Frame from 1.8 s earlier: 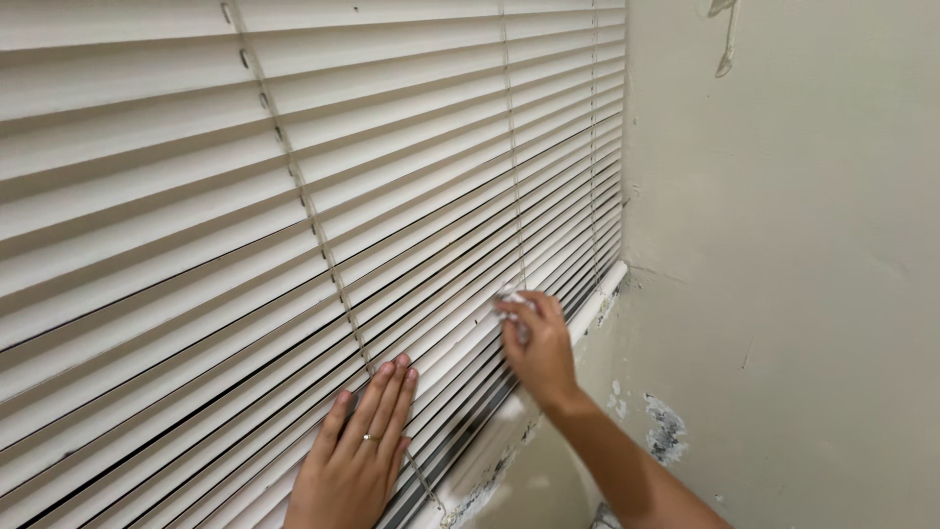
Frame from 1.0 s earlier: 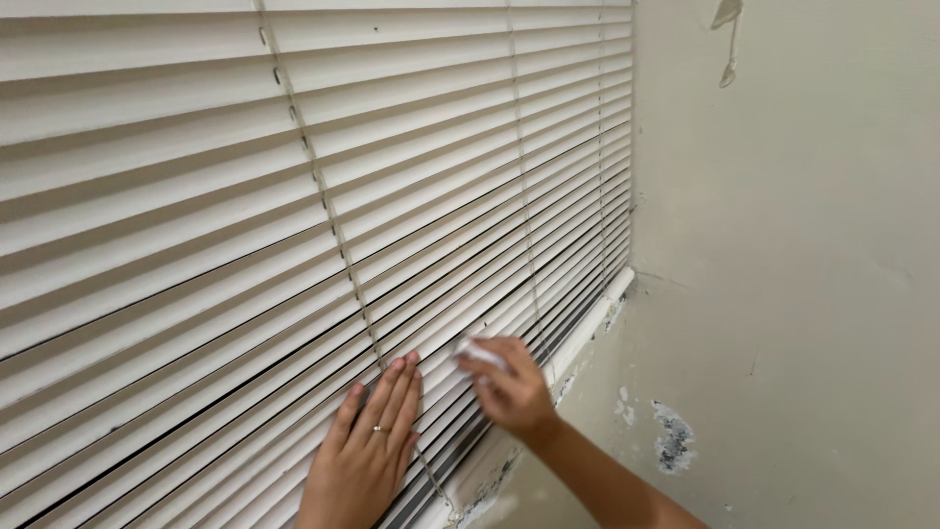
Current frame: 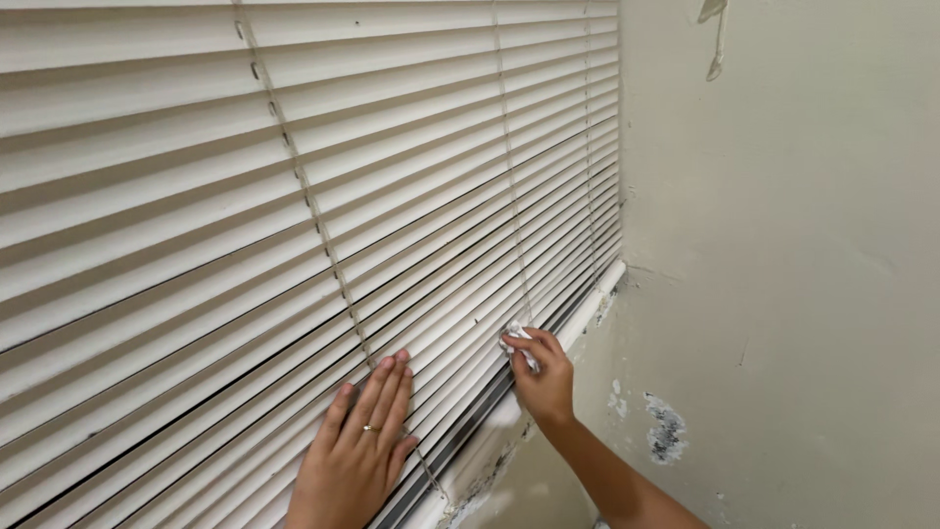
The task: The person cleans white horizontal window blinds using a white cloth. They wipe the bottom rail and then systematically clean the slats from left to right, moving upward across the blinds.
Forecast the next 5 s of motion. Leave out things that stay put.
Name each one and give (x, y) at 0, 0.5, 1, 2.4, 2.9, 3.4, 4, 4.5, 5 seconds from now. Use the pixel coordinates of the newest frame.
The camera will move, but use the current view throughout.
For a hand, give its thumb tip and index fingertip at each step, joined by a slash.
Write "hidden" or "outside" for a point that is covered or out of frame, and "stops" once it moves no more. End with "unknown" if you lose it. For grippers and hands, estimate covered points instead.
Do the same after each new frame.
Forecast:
crumpled white cloth: (517, 339) (496, 399) (426, 278) (284, 151) (464, 115) (516, 145) (562, 102) (505, 117) (571, 97)
left hand: (419, 437)/(402, 369) (418, 451)/(398, 371) (370, 321)/(339, 239) (249, 261)/(189, 163) (244, 266)/(184, 165) (429, 242)/(405, 147) (412, 234)/(393, 142) (415, 237)/(396, 146) (417, 239)/(400, 148)
right hand: (515, 352)/(505, 339) (490, 406)/(477, 398) (422, 308)/(405, 280) (300, 188)/(259, 151) (453, 124)/(451, 94) (497, 149)/(493, 126) (559, 118)/(552, 95) (510, 141)/(499, 115) (566, 114)/(557, 96)

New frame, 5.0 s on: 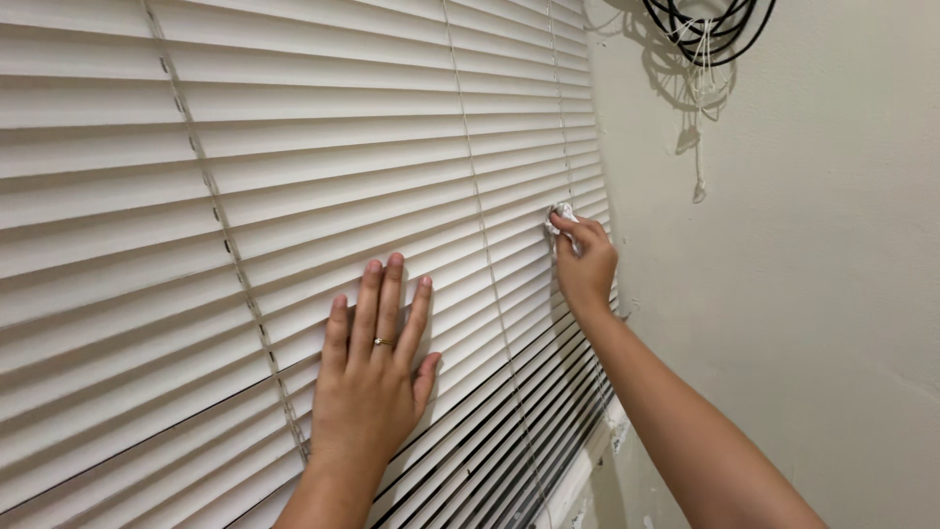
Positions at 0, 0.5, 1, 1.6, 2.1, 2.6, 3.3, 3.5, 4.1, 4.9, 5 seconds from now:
crumpled white cloth: (561, 223) (566, 268) (529, 354) (572, 358) (571, 356) (510, 441) (557, 439) (587, 488) outside outside outside
left hand: (437, 352)/(423, 277) (439, 349)/(426, 274) (440, 343)/(425, 271) (442, 344)/(428, 273) (444, 344)/(429, 274) (470, 510)/(473, 440) outside/(444, 521) outside/(465, 528) outside outside outside
right hand: (558, 237)/(549, 223) (561, 282)/(554, 268) (532, 361)/(523, 345) (566, 368)/(560, 354) (565, 375)/(558, 362) (511, 453)/(499, 436) (549, 435)/(546, 420) (587, 467)/(576, 452) outside/(849, 509) outside/(925, 492) outside/(923, 485)

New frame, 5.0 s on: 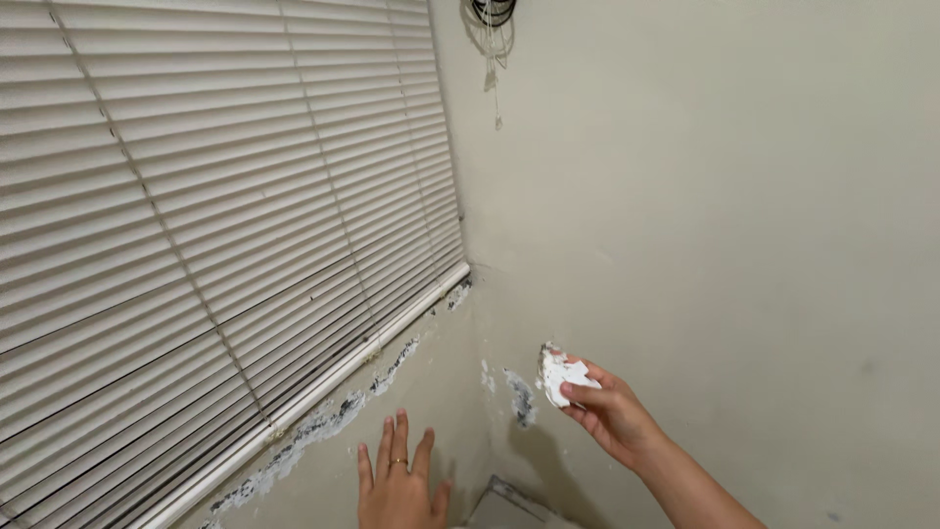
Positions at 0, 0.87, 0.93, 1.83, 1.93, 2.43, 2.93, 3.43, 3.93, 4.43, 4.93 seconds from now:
crumpled white cloth: (564, 378) (565, 322) (558, 314) (387, 338) (363, 342) (397, 300) (370, 316) (388, 292) (402, 293) (389, 300) (393, 289)
left hand: (444, 485)/(424, 426) (486, 427)/(449, 384) (477, 422)/(440, 382) (386, 392)/(347, 357) (373, 380)/(337, 345) (359, 358)/(330, 328) (359, 335)/(341, 302) (342, 323)/(311, 299) (355, 326)/(331, 300) (349, 328)/(325, 303) (347, 331)/(323, 305)
right hand: (567, 384)/(557, 359) (567, 324)/(549, 311) (561, 319)/(542, 307) (391, 348)/(377, 337) (373, 354)/(356, 341) (401, 312)/(386, 300) (375, 326)/(361, 311) (389, 302)/(380, 287) (398, 299)/(392, 285) (387, 306)/(381, 297) (390, 293)/(385, 284)

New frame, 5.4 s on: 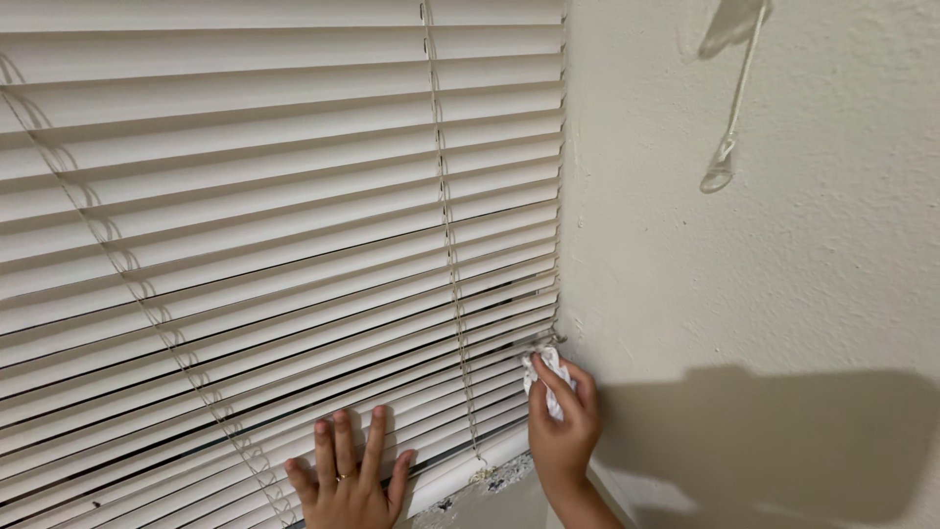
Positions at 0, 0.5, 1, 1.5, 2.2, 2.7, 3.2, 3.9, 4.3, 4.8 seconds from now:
crumpled white cloth: (546, 375) (533, 342) (526, 330) (539, 274) (544, 278) (548, 250) (540, 230) (542, 195) (544, 201) (548, 157)
left hand: (413, 454)/(380, 408) (413, 460)/(381, 413) (430, 388)/(403, 334) (426, 368)/(401, 314) (424, 368)/(398, 313) (426, 371)/(401, 317) (428, 371)/(404, 317) (430, 369)/(403, 316) (452, 284)/(419, 207) (432, 241)/(400, 161)
right hand: (533, 381)/(532, 361) (523, 349)/(517, 332) (513, 338)/(510, 314) (530, 290)/(523, 269) (527, 287)/(523, 267) (542, 265)/(536, 242) (525, 247)/(519, 226) (540, 216)/(529, 190) (533, 218)/(522, 189) (533, 180)/(523, 155)

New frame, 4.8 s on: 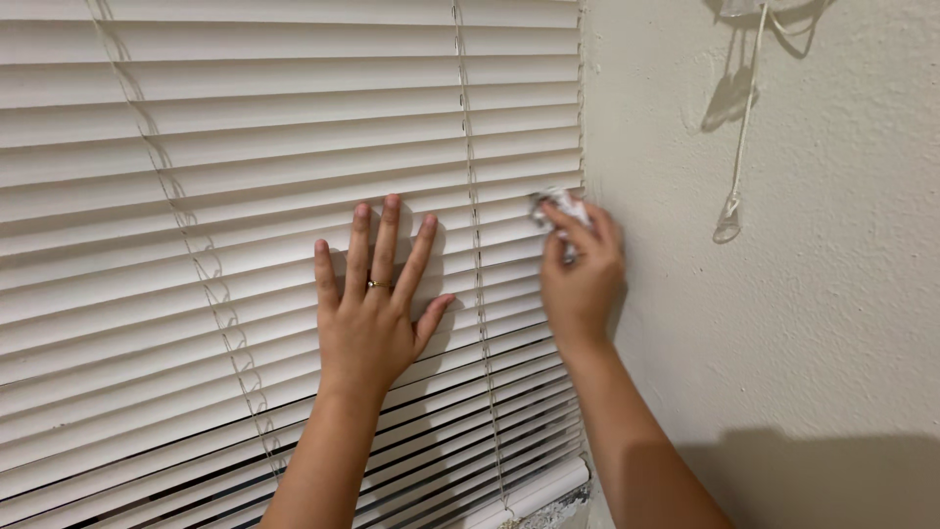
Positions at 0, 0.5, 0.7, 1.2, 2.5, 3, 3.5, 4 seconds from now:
crumpled white cloth: (560, 215) (504, 217) (564, 202) (547, 177) (550, 127) (510, 108) (475, 99) (562, 103)
left hand: (454, 287)/(431, 217) (454, 289)/(429, 219) (454, 288)/(429, 217) (453, 289)/(428, 218) (451, 293)/(426, 226) (447, 293)/(422, 226) (447, 296)/(421, 229) (449, 308)/(417, 237)
right hand: (547, 235)/(538, 213) (509, 235)/(492, 214) (562, 224)/(550, 199) (544, 202)/(532, 177) (548, 152)/(533, 130) (520, 134)/(500, 110) (496, 127)/(473, 105) (557, 137)/(542, 106)

